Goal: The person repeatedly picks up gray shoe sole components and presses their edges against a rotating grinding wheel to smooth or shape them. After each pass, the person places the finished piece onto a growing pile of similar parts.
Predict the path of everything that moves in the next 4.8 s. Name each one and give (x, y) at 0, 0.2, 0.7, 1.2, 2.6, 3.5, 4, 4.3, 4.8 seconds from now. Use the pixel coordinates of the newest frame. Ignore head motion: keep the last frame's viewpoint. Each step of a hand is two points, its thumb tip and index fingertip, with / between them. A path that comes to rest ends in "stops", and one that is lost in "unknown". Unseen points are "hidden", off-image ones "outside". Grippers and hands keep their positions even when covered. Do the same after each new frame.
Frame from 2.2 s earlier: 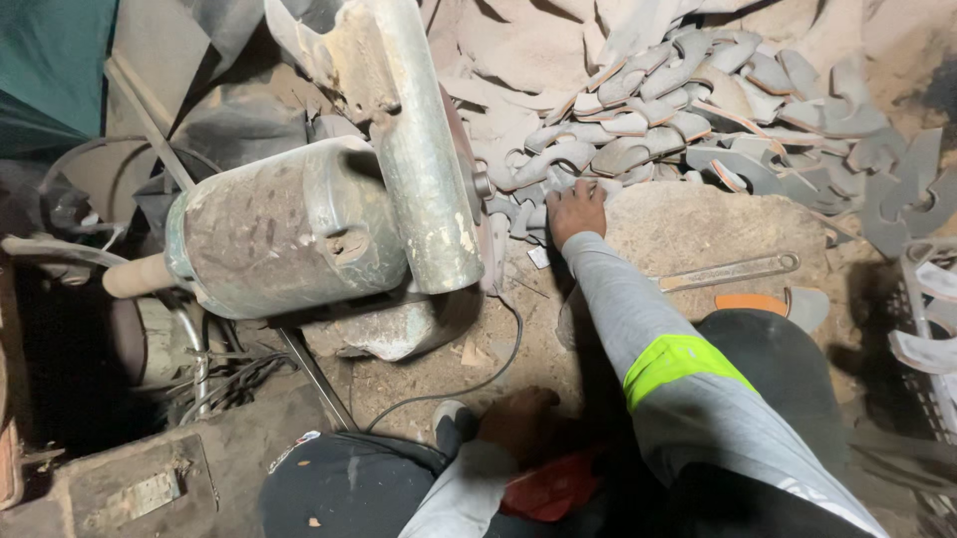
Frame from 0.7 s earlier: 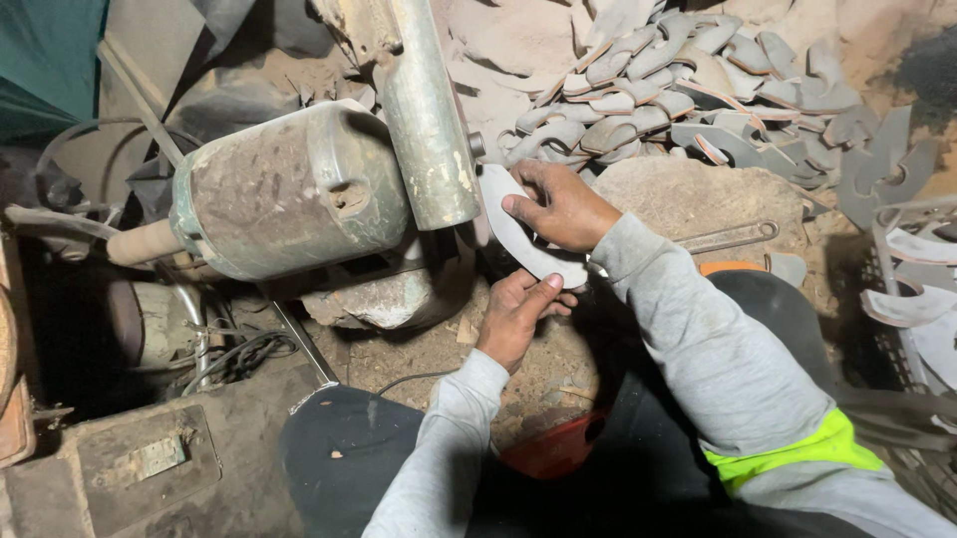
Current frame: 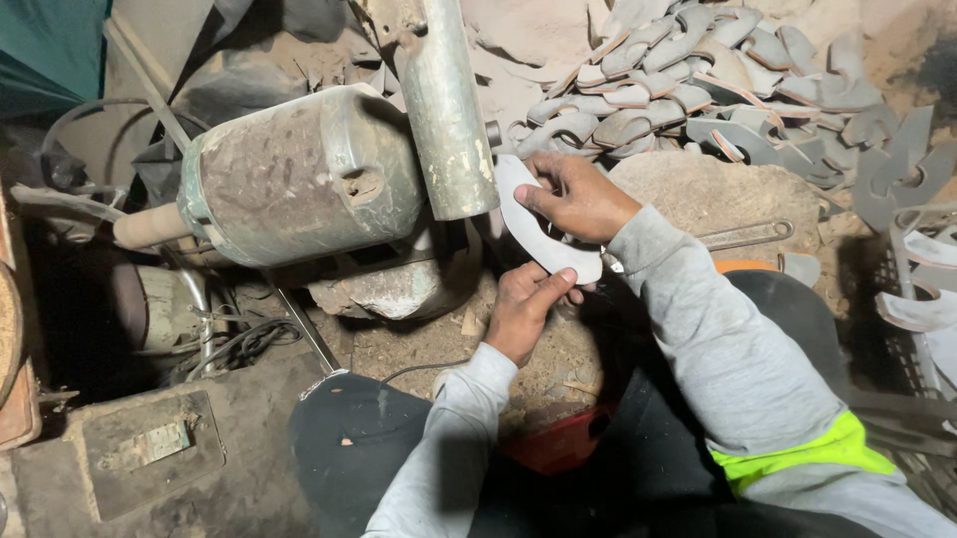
gray curved shoe sole piece with orange-striped edge: (532, 233) (531, 223) (533, 242) (534, 241) (541, 224) (540, 229) (532, 220) (547, 228) (556, 222)
left hand: (570, 273)/(584, 278) (566, 261)/(583, 262) (577, 285)/(592, 286) (561, 294)/(569, 273) (540, 276)/(554, 287) (539, 286)/(553, 301) (529, 272)/(550, 279) (556, 287)/(566, 291) (631, 270)/(635, 286)
right hand: (520, 196)/(518, 188) (516, 183)/(521, 181) (516, 205)/(519, 198) (533, 213)/(540, 217) (527, 193)/(520, 180) (526, 199)/(523, 191) (516, 185)/(530, 183) (534, 202)/(525, 191) (532, 203)/(539, 205)

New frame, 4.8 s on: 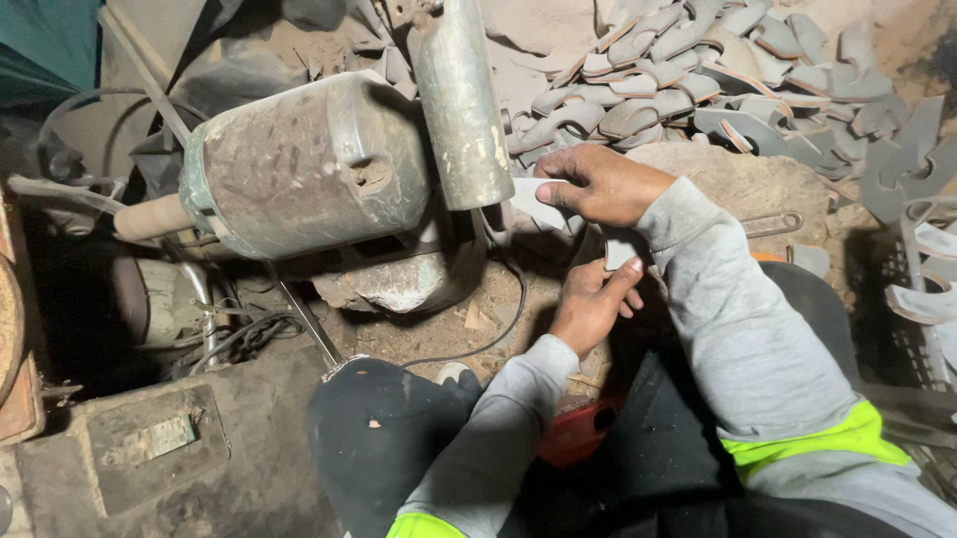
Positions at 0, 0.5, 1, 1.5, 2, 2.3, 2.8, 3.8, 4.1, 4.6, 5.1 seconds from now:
gray curved shoe sole piece with orange-striped edge: (562, 214) (562, 217) (562, 212) (548, 216) (541, 205) (559, 222) (585, 215) (575, 229) (578, 219) (544, 216) (638, 144)
left hand: (639, 263)/(642, 279) (645, 262)/(647, 279) (647, 262)/(649, 273) (551, 270)/(576, 268) (532, 263)/(525, 242) (535, 264)/(540, 282) (544, 252)/(568, 263) (582, 282)/(583, 278) (603, 294)/(588, 252) (602, 255)/(604, 247) (643, 157)/(670, 148)
right hand: (539, 194)/(546, 197) (537, 200)/(547, 197) (535, 194)/(545, 193) (532, 172)/(533, 159) (560, 189)/(551, 175) (579, 214)/(584, 150) (555, 177)/(553, 171) (551, 202)/(544, 207) (564, 171)/(548, 166) (543, 185)/(557, 196) (535, 175)/(545, 166)

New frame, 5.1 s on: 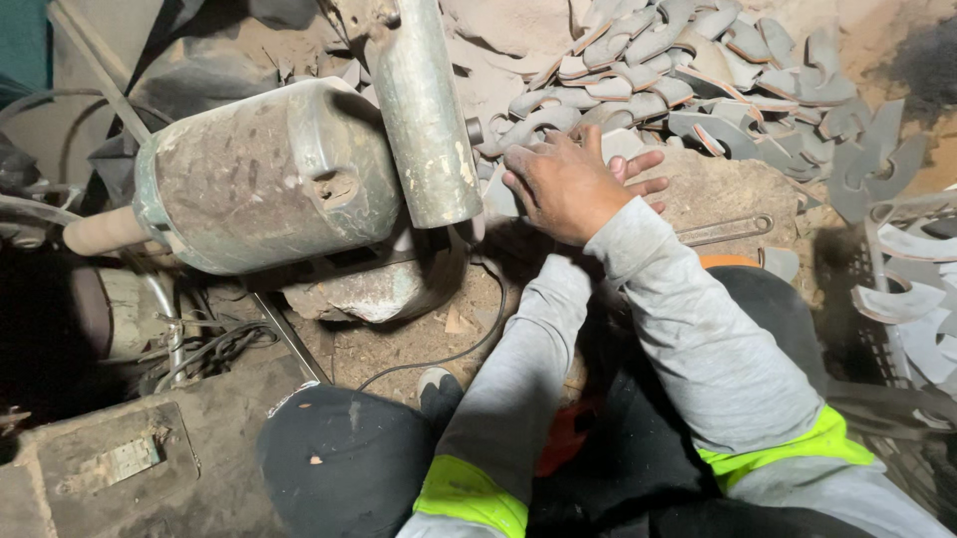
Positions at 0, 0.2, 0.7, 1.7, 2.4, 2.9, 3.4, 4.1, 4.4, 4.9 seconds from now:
gray curved shoe sole piece with orange-striped edge: (613, 148) (613, 143) (506, 181) (498, 156) (537, 220) (529, 234) (540, 249) (522, 217) (527, 222) (555, 273)
left hand: (619, 161)/(645, 151) (619, 152)/(636, 157) (569, 245)/(565, 238) (515, 219)/(516, 216) (589, 263)/(591, 258) (535, 277)/(534, 271) (525, 279)/(518, 256) (537, 269)/(523, 243) (541, 268)/(555, 261) (532, 280)/(522, 278)
right hand: (511, 179)/(521, 171) (506, 179)/(513, 166) (510, 175)/(529, 166) (498, 146)/(513, 138) (535, 202)/(536, 201) (551, 224)/(531, 167) (547, 190)/(580, 180) (545, 190)/(551, 175) (553, 198)/(577, 178) (545, 260)/(538, 260)

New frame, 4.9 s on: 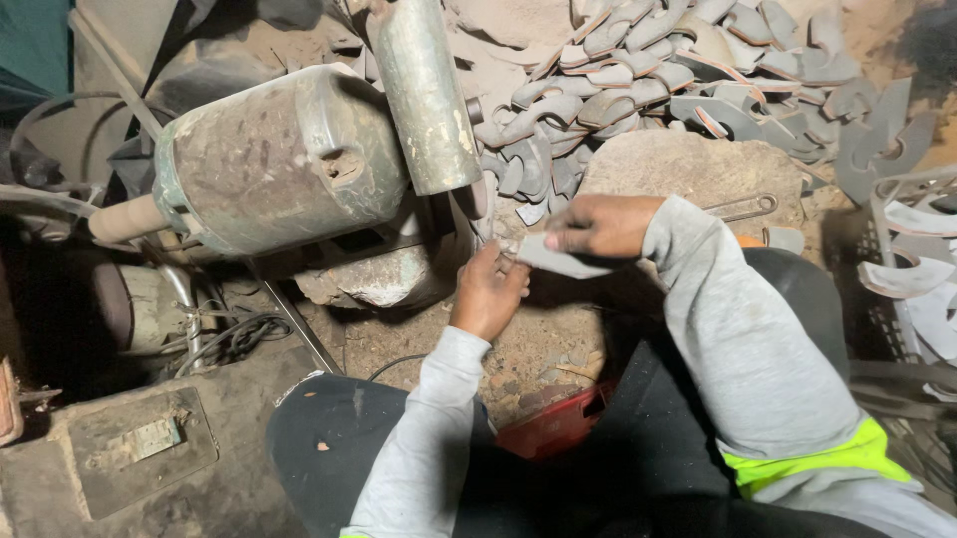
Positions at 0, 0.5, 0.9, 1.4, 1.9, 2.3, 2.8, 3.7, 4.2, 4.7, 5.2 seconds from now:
gray curved shoe sole piece with orange-striped edge: (559, 259) (510, 203) (508, 191) (521, 233) (526, 273) (541, 207) (496, 176) (492, 171) (491, 170) (494, 195) (523, 238)
left hand: (537, 266)/(527, 264) (545, 240)/(560, 244) (533, 223)/(549, 226) (557, 270)/(565, 275) (534, 271)/(530, 269) (543, 252)/(528, 237) (518, 230)/(510, 215) (510, 226)/(508, 219) (510, 227)/(507, 218) (517, 255)/(508, 228) (520, 286)/(492, 249)
right hand: (549, 245)/(542, 246) (509, 177)/(510, 173) (500, 158)/(522, 161) (513, 205)/(520, 190) (543, 272)/(531, 262) (544, 188)/(544, 185) (506, 195)/(505, 168) (496, 192)/(498, 161) (497, 193)/(499, 159) (500, 220)/(502, 195) (542, 260)/(530, 238)

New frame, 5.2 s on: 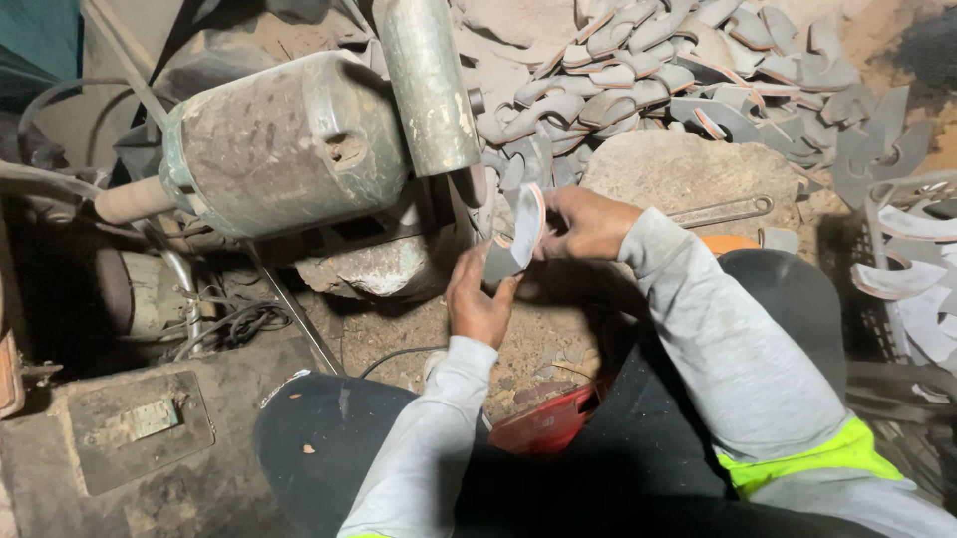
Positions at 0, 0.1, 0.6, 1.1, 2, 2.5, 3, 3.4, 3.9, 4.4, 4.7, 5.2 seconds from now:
gray curved shoe sole piece with orange-striped edge: (522, 233) (516, 212) (496, 185) (499, 217) (517, 215) (506, 234) (497, 210) (525, 220) (527, 210) (506, 183) (503, 176) (501, 190)
left hand: (517, 281)/(491, 244) (519, 269)/(492, 230) (516, 241)/(505, 216) (528, 278)/(512, 241) (518, 271)/(493, 232) (525, 287)/(503, 249) (525, 272)/(513, 236) (516, 271)/(488, 236) (533, 270)/(521, 231) (527, 248)/(510, 221) (523, 241)/(508, 212) (523, 242)/(508, 211)
right hand: (540, 255)/(529, 233) (531, 235)/(531, 210) (501, 192)/(502, 165) (508, 236)/(506, 204) (527, 233)/(513, 193) (520, 249)/(515, 225) (508, 223)/(515, 205) (544, 223)/(515, 170) (546, 190)/(547, 172) (521, 206)/(510, 170) (510, 198)/(503, 161) (506, 197)/(503, 162)

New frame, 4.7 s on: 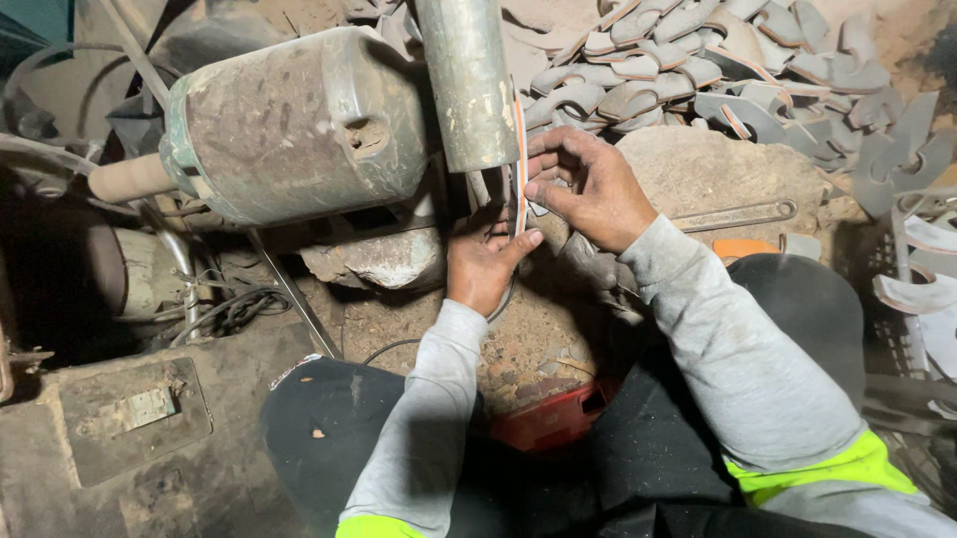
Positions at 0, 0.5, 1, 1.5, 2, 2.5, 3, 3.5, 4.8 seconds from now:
gray curved shoe sole piece with orange-striped edge: (520, 167) (518, 182) (530, 209) (518, 209) (560, 215) (536, 182) (518, 187) (529, 178) (518, 184)
left hand: (536, 237)/(522, 205) (536, 238)/(522, 204) (539, 267)/(508, 226) (548, 270)/(527, 231) (554, 278)/(550, 239) (545, 249)/(522, 200) (531, 245)/(528, 208) stops
right hand: (528, 192)/(522, 152) (524, 191)/(523, 154) (546, 238)/(539, 212) (525, 225)/(532, 203) (582, 214)/(572, 153) (540, 192)/(540, 150) (523, 188)/(530, 163) (532, 186)/(529, 147) (521, 189)/(528, 167)

